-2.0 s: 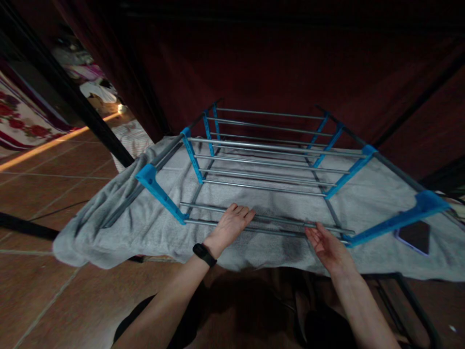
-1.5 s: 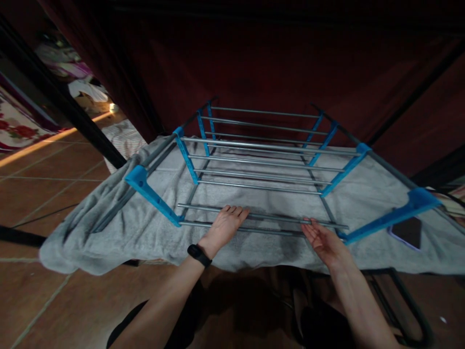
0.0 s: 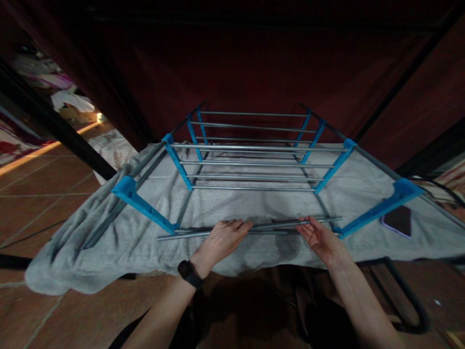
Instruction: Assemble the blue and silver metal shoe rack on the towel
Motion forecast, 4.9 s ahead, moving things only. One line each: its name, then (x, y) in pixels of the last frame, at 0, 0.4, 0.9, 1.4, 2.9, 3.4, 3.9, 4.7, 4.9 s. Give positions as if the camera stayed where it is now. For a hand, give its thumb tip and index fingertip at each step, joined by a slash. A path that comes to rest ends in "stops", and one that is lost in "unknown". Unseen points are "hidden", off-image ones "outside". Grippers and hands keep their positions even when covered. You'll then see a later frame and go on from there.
silver metal rod: (251, 228) (248, 230) (251, 229) (255, 229) (259, 226) (258, 225) (258, 224) (263, 221) (263, 221)
left hand: (245, 233)/(252, 227) (245, 234)/(251, 228) (247, 234)/(252, 229) (252, 234)/(256, 228) (251, 232)/(259, 225) (252, 232)/(260, 224) (253, 231)/(263, 222) (233, 223)/(239, 217) (232, 222)/(236, 219)
right hand: (308, 220)/(309, 218) (305, 223)/(306, 224) (308, 225)/(308, 224) (314, 225)/(313, 223) (364, 228)/(368, 224) unknown

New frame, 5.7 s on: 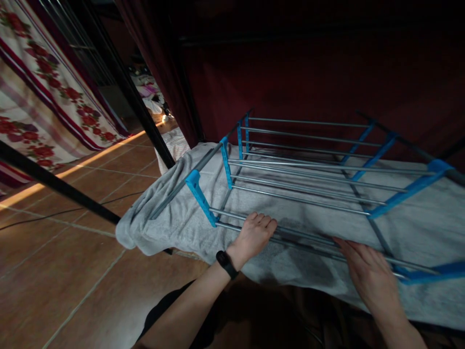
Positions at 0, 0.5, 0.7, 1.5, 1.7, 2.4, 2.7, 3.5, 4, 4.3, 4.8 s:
silver metal rod: hidden hidden hidden hidden hidden (182, 180) (193, 170) (189, 174) (191, 172) (156, 125) (168, 80)
left hand: (270, 229)/(274, 228) (270, 230)/(273, 230) (268, 231)/(272, 231) (270, 231)/(272, 233) (274, 234)/(275, 229) (155, 189)/(155, 183) (176, 199)/(171, 195) (170, 208)/(169, 206) (177, 207)/(175, 207) (168, 182)/(170, 192) (188, 178)/(192, 191)
right hand: (350, 258)/(336, 238) (349, 258)/(334, 239) (348, 259)/(334, 240) (345, 259)/(334, 240) (339, 257)/(335, 239) (313, 265)/(303, 251) (283, 271)/(269, 261) (276, 263)/(262, 259) stops

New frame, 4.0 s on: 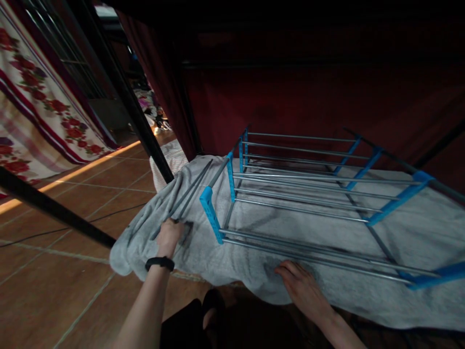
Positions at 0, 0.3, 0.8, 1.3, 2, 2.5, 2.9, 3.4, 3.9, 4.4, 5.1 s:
silver metal rod: (195, 187) (167, 143) (192, 106) (314, 138) (356, 274) (315, 273) (308, 281) (305, 277) (304, 273) (305, 276) (329, 279)
left hand: (181, 224)/(178, 224) (176, 199)/(178, 209) (208, 197)/(210, 209) (277, 249)/(272, 262) (254, 262)/(248, 260) (238, 261)/(241, 259) (265, 285)/(269, 282) (267, 279)/(274, 276) (273, 280)/(277, 275) (277, 282)/(283, 279) (265, 276)/(270, 277)
right hand: (288, 278)/(274, 274) (289, 280)/(275, 274) (290, 281)/(277, 276) (302, 276)/(288, 268) (392, 287)/(377, 272) (394, 293)/(395, 291) (396, 303)/(403, 308) (398, 302)/(402, 303) (414, 299)/(416, 299) (385, 296)/(385, 293) (405, 295)/(406, 293)

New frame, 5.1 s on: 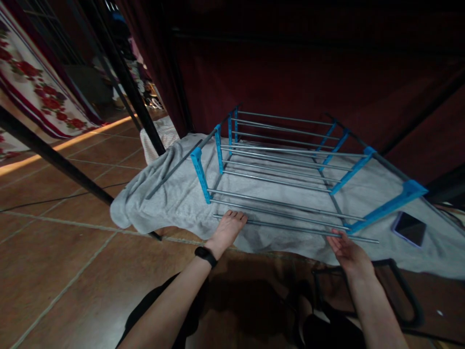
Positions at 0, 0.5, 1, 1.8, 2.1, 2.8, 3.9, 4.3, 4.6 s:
silver metal rod: (291, 228) (287, 224) (287, 222) (275, 221) (272, 220) (266, 219) (256, 217) (251, 215) (247, 215)
left hand: (240, 223)/(245, 225) (236, 219)/(240, 220) (218, 211)/(221, 209) (221, 209)/(221, 207) (222, 210)/(222, 208) (228, 210)/(228, 210) (236, 212)/(234, 214) (237, 213)/(236, 211) (238, 214)/(238, 211)
right hand: (341, 236)/(341, 233) (334, 233)/(335, 231) (338, 234)/(339, 231) (326, 232)/(326, 229) (332, 234)/(332, 231) (341, 234)/(343, 233) (329, 234)/(330, 229) (324, 235)/(326, 231) (317, 233)/(316, 232)

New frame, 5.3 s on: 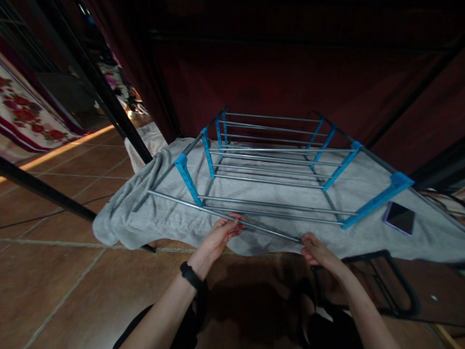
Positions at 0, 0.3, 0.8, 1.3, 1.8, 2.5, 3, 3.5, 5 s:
silver metal rod: (232, 217) (229, 218) (224, 213) (237, 211) (263, 199) (286, 234) (264, 232) (274, 226) (277, 222)
left hand: (240, 221)/(239, 218) (243, 224)/(242, 218) (253, 230)/(253, 226) (265, 243)/(267, 240) (267, 247)/(270, 242) (260, 244)/(265, 240) (247, 240)/(257, 234) (233, 226)/(238, 225) (210, 214)/(209, 212)
right hand: (300, 238)/(301, 242) (295, 250)/(296, 255) unknown

